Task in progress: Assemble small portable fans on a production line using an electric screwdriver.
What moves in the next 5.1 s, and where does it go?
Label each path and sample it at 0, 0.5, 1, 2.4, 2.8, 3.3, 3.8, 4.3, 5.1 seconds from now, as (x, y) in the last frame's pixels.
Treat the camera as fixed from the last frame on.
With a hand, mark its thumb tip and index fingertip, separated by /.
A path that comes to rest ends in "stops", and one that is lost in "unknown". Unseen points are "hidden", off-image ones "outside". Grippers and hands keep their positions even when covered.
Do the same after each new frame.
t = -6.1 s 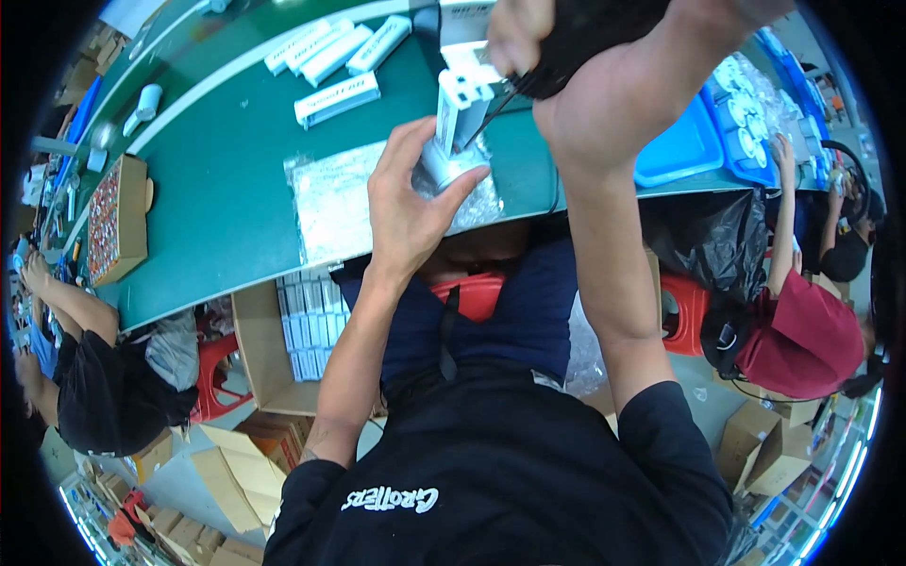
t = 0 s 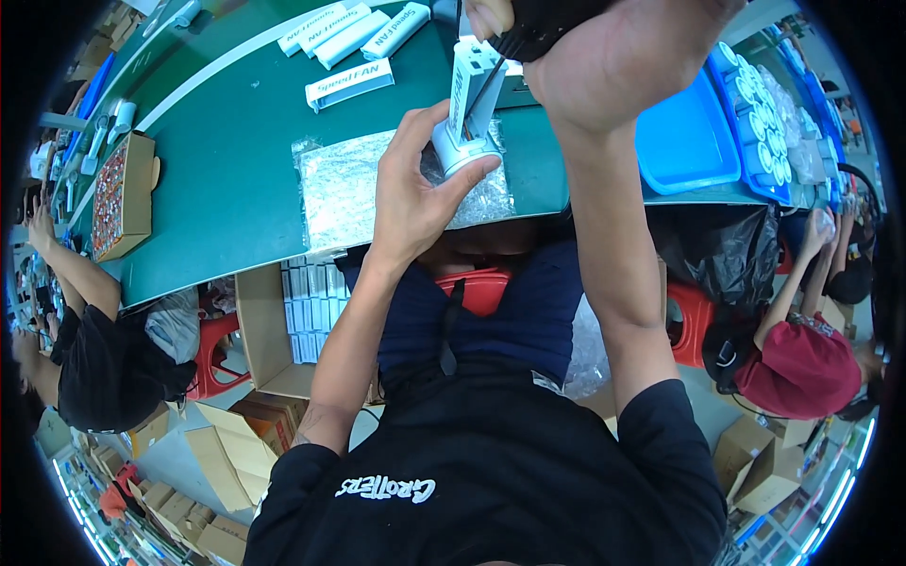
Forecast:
black electric screwdriver: hidden hidden hidden (667, 39) (605, 30) (595, 29) (571, 31) (699, 21) outside
light blue handheld fan: (470, 110) (468, 131) (443, 132) (484, 107) (485, 106) (486, 103) (488, 112) (483, 117) (470, 125)
left hand: (498, 169)/(463, 110) (487, 177)/(460, 124) (450, 141)/(464, 121) (505, 166)/(481, 107) (507, 168)/(481, 107) (508, 166)/(482, 106) (506, 170)/(481, 107) (502, 170)/(481, 107) (498, 172)/(475, 131)

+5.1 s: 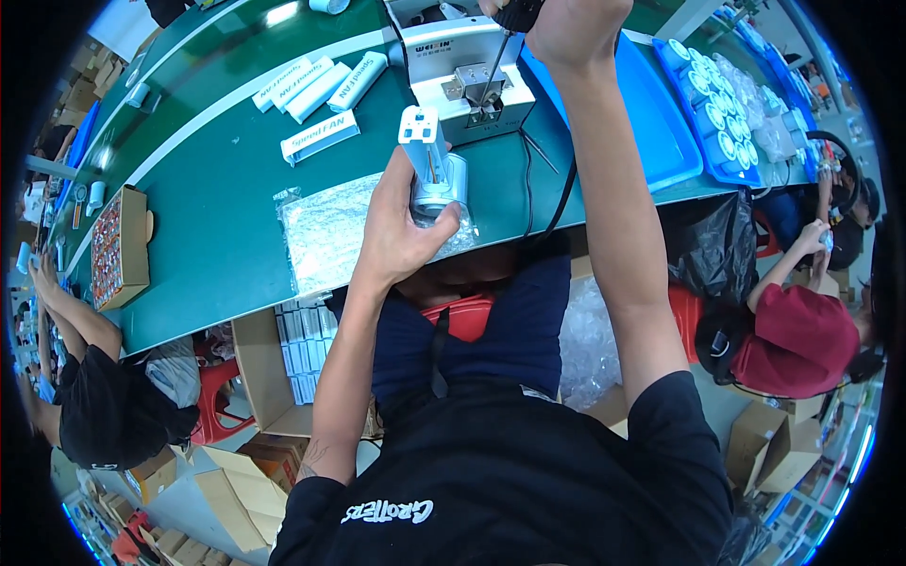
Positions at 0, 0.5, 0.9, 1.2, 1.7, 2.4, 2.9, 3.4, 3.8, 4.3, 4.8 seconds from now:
black electric screwdriver: (521, 14) (603, 27) (620, 64) (535, 70) (525, 72) (536, 76) (468, 117) (460, 128) (468, 123) (471, 115) (496, 99)
light blue handheld fan: (430, 166) (440, 165) (439, 166) (439, 163) (438, 164) (441, 164) (450, 166) stops
left hand: (461, 205)/(435, 170) (475, 205)/(447, 153) (477, 205)/(445, 155) (480, 205)/(445, 154) (481, 206)/(448, 154) (482, 208)/(450, 154) (483, 202)/(443, 169) (482, 203)/(444, 164) (485, 206)/(447, 160) (481, 205)/(446, 164) (484, 207)/(451, 151)

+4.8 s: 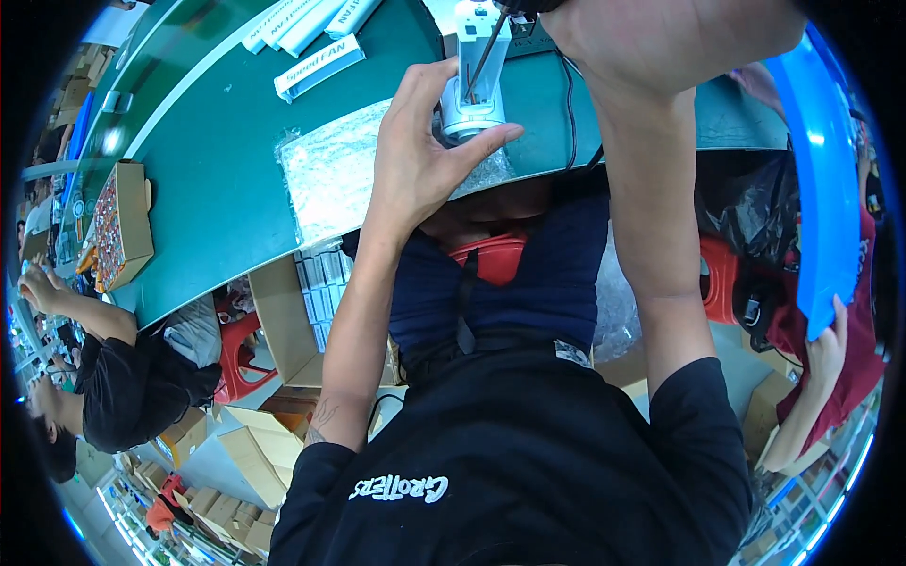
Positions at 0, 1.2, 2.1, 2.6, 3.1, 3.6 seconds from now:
black electric screwdriver: (527, 7) outside hidden hidden hidden hidden
light blue handheld fan: (476, 78) (464, 71) (154, 69) (136, 51) stops
left hand: (516, 135)/(474, 71) (507, 137)/(466, 73) (165, 66)/(181, 54) (213, 114)/(208, 97) (255, 191)/(242, 168) (257, 196)/(244, 175)

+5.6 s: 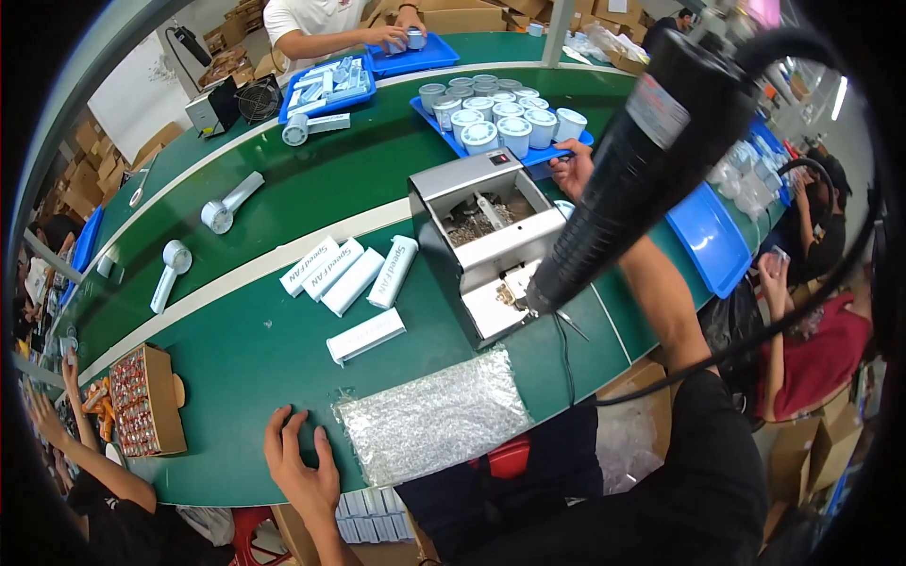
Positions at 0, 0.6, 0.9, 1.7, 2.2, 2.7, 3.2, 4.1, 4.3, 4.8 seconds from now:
light blue round fan head: (569, 126) (549, 151) (550, 140) (639, 253) stops
light blue round fan head: (539, 127) (524, 152) (518, 163) (595, 212) hidden hidden hidden (589, 227) stops
blue tray of fan heads: (503, 127) (561, 163) (561, 163) (561, 163) (506, 108) (470, 90) (468, 94) (446, 81) stops
right hand: (559, 141)/(550, 151) (542, 165)/(545, 131) (544, 159)/(542, 120) (569, 142)/(559, 148) (563, 124)/(566, 133) (510, 106)/(510, 112) (519, 107)/(518, 112) (495, 101)/(493, 115) (507, 75)/(507, 92) (469, 44)/(466, 66)

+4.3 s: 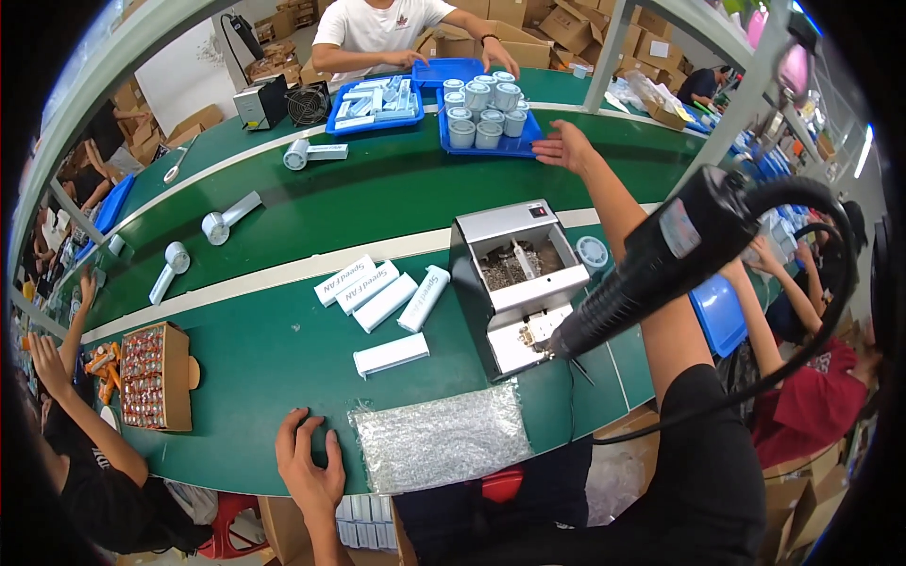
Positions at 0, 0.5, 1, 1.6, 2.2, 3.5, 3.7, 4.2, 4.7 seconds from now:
light blue round fan head: (649, 309) (649, 309) (649, 309) (649, 309) (649, 309) (615, 321) (689, 447) (518, 408) (503, 434)
empty blue plastic tray: (447, 71) (447, 71) (445, 65) (729, 228) (687, 281) (652, 356) stops
Speed FAN handle shell: (391, 354) (391, 354) (391, 354) (391, 354) (391, 354) (391, 354) (391, 354) (364, 409) (399, 426)
left hand: (327, 437)/(317, 424) (327, 434)/(317, 421) (325, 433)/(317, 420) (316, 423)/(310, 411) (433, 455)/(439, 444) (382, 455)/(381, 444) (367, 407)/(357, 382) (378, 403)/(387, 403) (412, 421)/(407, 390)
right hand: (548, 120)/(545, 135) (517, 86)/(510, 106) (500, 66)/(492, 69) (792, 202)/(789, 182) (733, 253)/(726, 233) (610, 332)/(627, 284) (665, 459)/(712, 397) (547, 411)/(528, 375) (494, 429)/(490, 401)

